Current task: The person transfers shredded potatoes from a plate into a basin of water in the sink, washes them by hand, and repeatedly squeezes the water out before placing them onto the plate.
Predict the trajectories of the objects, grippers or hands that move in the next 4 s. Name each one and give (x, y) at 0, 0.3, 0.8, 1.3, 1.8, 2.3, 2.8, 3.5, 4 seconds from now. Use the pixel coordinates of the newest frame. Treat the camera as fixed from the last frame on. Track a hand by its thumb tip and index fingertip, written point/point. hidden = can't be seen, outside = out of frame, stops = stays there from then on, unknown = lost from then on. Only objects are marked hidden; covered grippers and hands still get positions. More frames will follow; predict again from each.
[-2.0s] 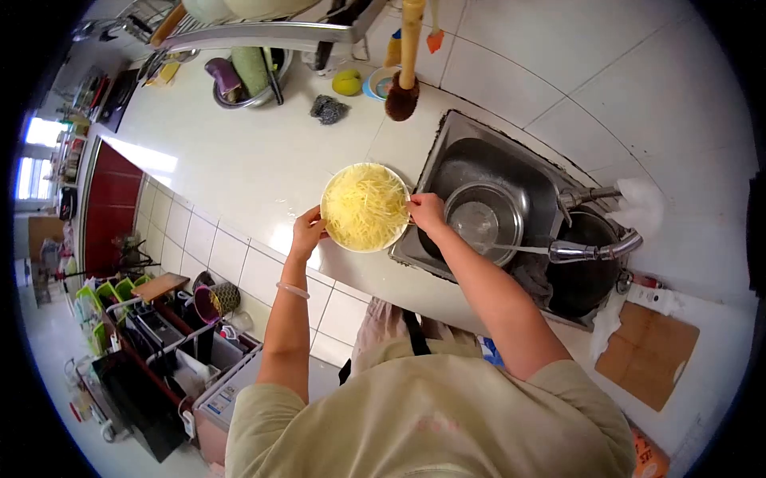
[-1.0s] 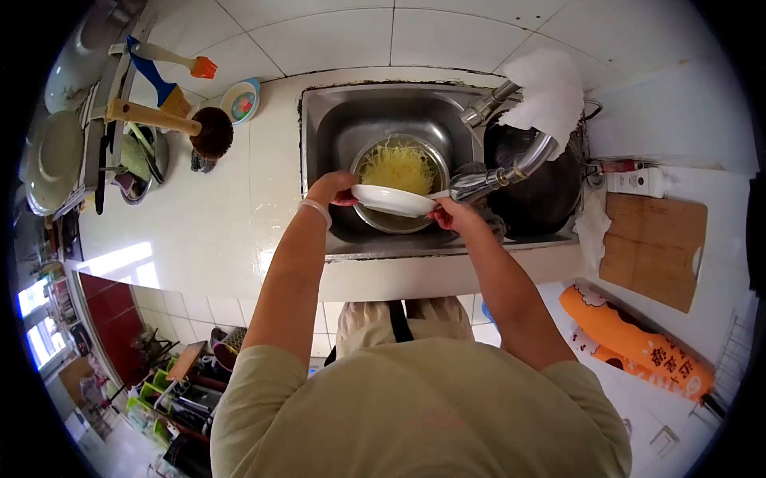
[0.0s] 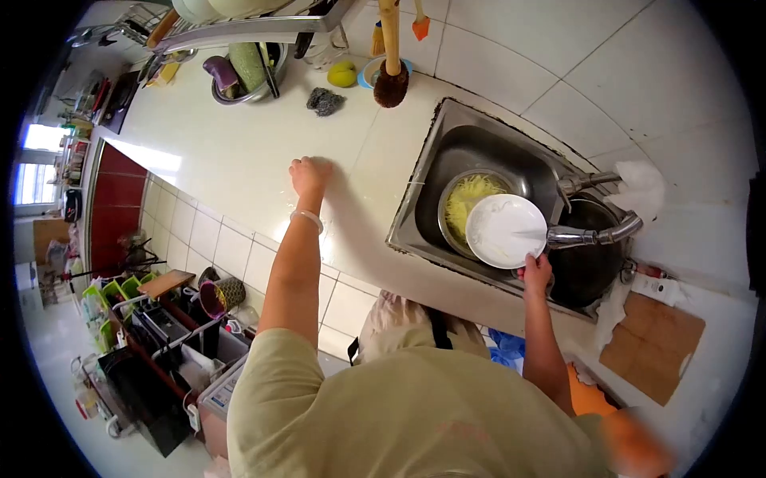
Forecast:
white plate: (506, 231) (508, 233) (507, 233) (515, 234) (511, 235) (489, 225) (352, 197) (338, 195) (338, 195)
shredded potatoes: (469, 201) (469, 201) (469, 201) (469, 201) (469, 201) (469, 201) (469, 201) (469, 201) (487, 206)
left hand: (325, 165)/(309, 164) (313, 166)/(312, 167) (308, 183)/(302, 184) (425, 204)/(422, 201) (417, 189)/(413, 181) (455, 222)/(451, 199) (426, 247)/(425, 230) (449, 268)/(452, 255) (472, 227)/(467, 217)
right hand: (528, 254)/(527, 252) (529, 256)/(527, 257) (528, 257)/(525, 259) (534, 259)/(530, 261) (528, 260)/(525, 261) (498, 261)/(490, 264) (386, 209)/(389, 206) (387, 203)/(392, 196) (533, 227)/(522, 223)

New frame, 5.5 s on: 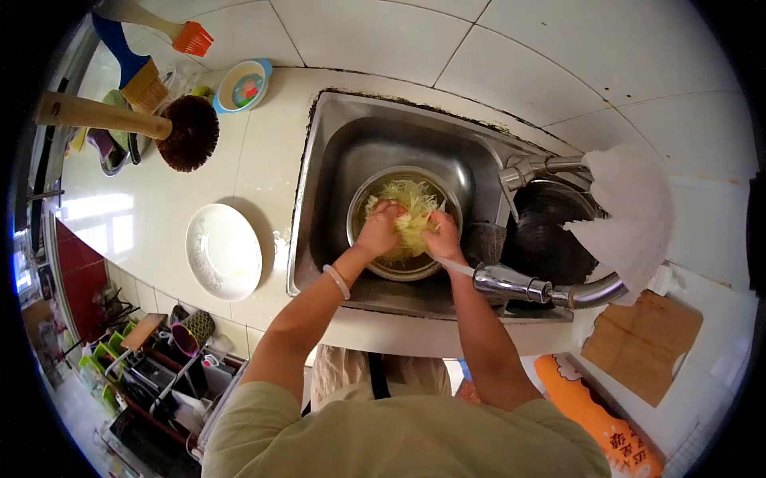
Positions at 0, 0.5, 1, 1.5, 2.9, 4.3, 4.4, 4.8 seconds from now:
left hand: (401, 232)/(400, 201) (412, 191)/(407, 191) (394, 197)/(395, 206) (399, 238)/(395, 209) (399, 235)/(398, 215) (399, 220)/(385, 209) (399, 216)/(390, 212) (400, 242)/(403, 206)
right hand: (423, 225)/(431, 206) (411, 202)/(416, 199) (418, 203)/(418, 199) (426, 230)/(433, 208) (427, 231)/(431, 210) (407, 214)/(421, 198) (405, 215)/(412, 202) (422, 235)/(434, 205)

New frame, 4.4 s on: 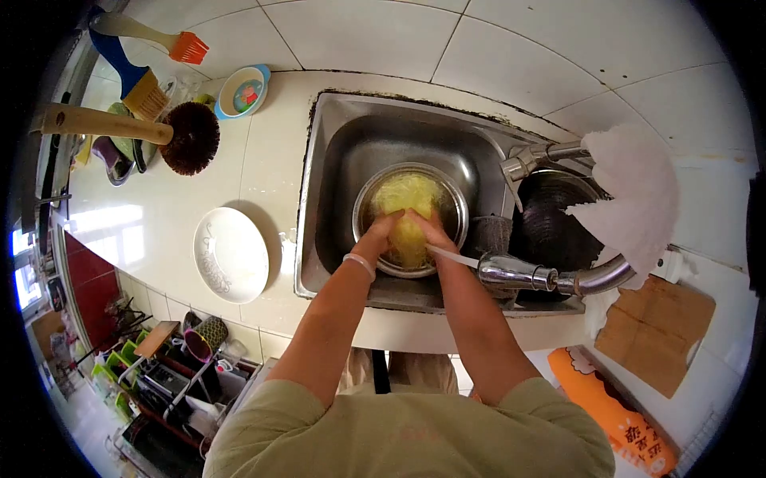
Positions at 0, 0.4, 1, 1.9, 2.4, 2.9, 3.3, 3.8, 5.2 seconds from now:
shredded potatoes: (407, 209) (415, 212) (412, 216) (410, 225) (410, 220) (411, 212) (411, 213) (420, 213) (347, 215)
left hand: (405, 213)/(396, 210) (406, 238)/(407, 203) (401, 241)/(400, 225) (399, 184)/(399, 191) (395, 213)/(379, 208) (408, 231)/(400, 211) (402, 197)/(398, 207) (411, 215)/(412, 217) (320, 253)/(329, 242)
right hand: (410, 212)/(416, 199) (427, 231)/(438, 201) (457, 217)/(459, 207) (414, 186)/(418, 189) (429, 203)/(441, 206) (426, 216)/(431, 212) (424, 199)/(434, 209) (425, 218)/(423, 213) (331, 255)/(331, 238)

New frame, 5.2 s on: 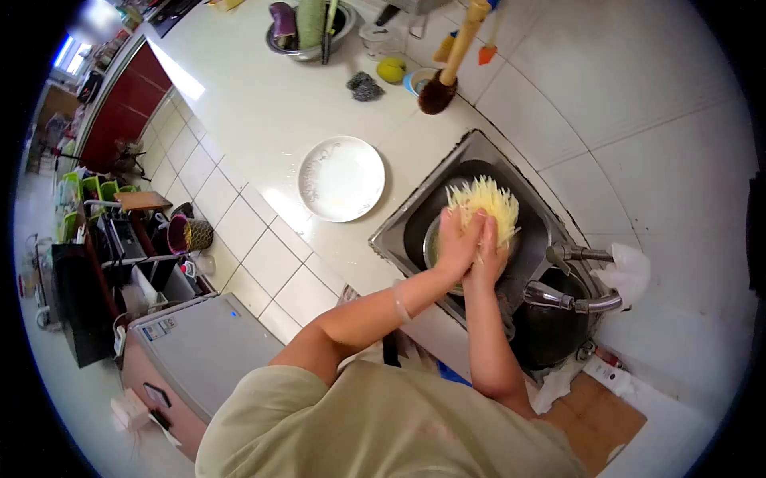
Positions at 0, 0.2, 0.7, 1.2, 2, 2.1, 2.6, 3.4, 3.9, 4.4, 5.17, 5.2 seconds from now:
shredded potatoes: (482, 209) (408, 161) (343, 181) stops
left hand: (478, 215)/(475, 215) (393, 164)/(396, 166) (337, 161)/(325, 160) (332, 168)/(335, 156) (468, 236)/(471, 222) (468, 236)/(469, 226) (463, 249)/(458, 249) (479, 248)/(478, 247) (484, 242)/(487, 242) (408, 171)/(405, 152) (343, 170)/(340, 146) (342, 171)/(339, 146)
right hand: (491, 218)/(484, 212) (408, 171)/(412, 161) (343, 163)/(364, 156) (352, 177)/(357, 160) (476, 239)/(478, 224) (474, 242)/(476, 229) (465, 254)/(465, 252) (481, 249)/(477, 247) (488, 241)/(485, 237) (412, 167)/(406, 161) (350, 170)/(358, 153) (351, 172)/(359, 153)

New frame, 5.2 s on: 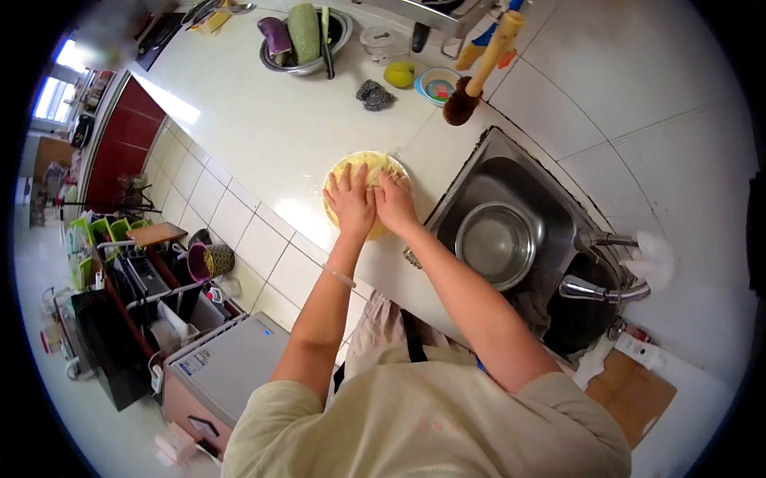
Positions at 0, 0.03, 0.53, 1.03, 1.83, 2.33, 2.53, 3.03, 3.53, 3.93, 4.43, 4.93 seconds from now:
left hand: (371, 189)/(365, 165) (370, 191)/(364, 165) (362, 199)/(356, 167) (443, 228)/(437, 207) (440, 214)/(435, 210) (493, 232)/(500, 229) (488, 235)/(493, 230) (489, 252)/(480, 251) (483, 252)/(476, 252) (500, 231)/(496, 234) (363, 200)/(365, 175) (364, 195)/(368, 166)
right hand: (378, 189)/(383, 170) (379, 190)/(384, 170) (385, 194)/(383, 171) (510, 216)/(502, 222) (498, 238)/(492, 223) (500, 244)/(497, 234) (500, 243)/(499, 235) (488, 257)/(487, 256) (487, 255)/(485, 257) (499, 229)/(497, 229) (378, 208)/(378, 181) (391, 205)/(385, 187)

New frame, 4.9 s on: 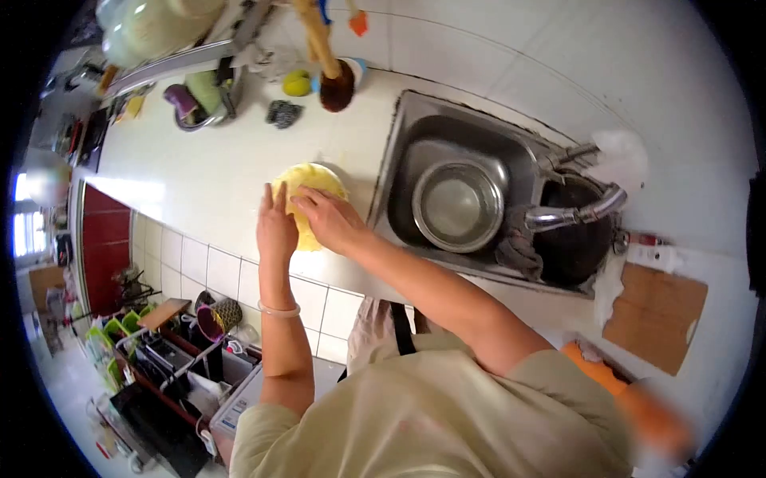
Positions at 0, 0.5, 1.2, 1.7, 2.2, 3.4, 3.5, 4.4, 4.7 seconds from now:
white plate: (310, 204) (310, 204) (310, 204) (310, 204) (310, 204) (310, 204) (310, 204) (311, 207) (374, 208)
shredded potatoes: (306, 201) (306, 201) (306, 201) (306, 201) (306, 201) (306, 201) (306, 201) (309, 208) (374, 208)
stainless steel basin: (457, 207) (457, 207) (459, 204) (462, 192) (480, 170) (457, 202) stops
left hand: (288, 213)/(281, 185) (446, 209)/(454, 188) (425, 202)/(414, 188) (439, 182)/(443, 174) (462, 180)/(456, 188) (420, 216)/(407, 204) (423, 215)/(411, 194) (274, 228)/(273, 215) (321, 217)/(320, 197)
right hand: (312, 212)/(299, 199) (468, 210)/(466, 188) (487, 222)/(504, 221) (480, 207)/(481, 209) (497, 174)/(493, 165) (550, 203)/(552, 195) (526, 218)/(524, 216) (350, 203)/(351, 204) (423, 222)/(422, 220)

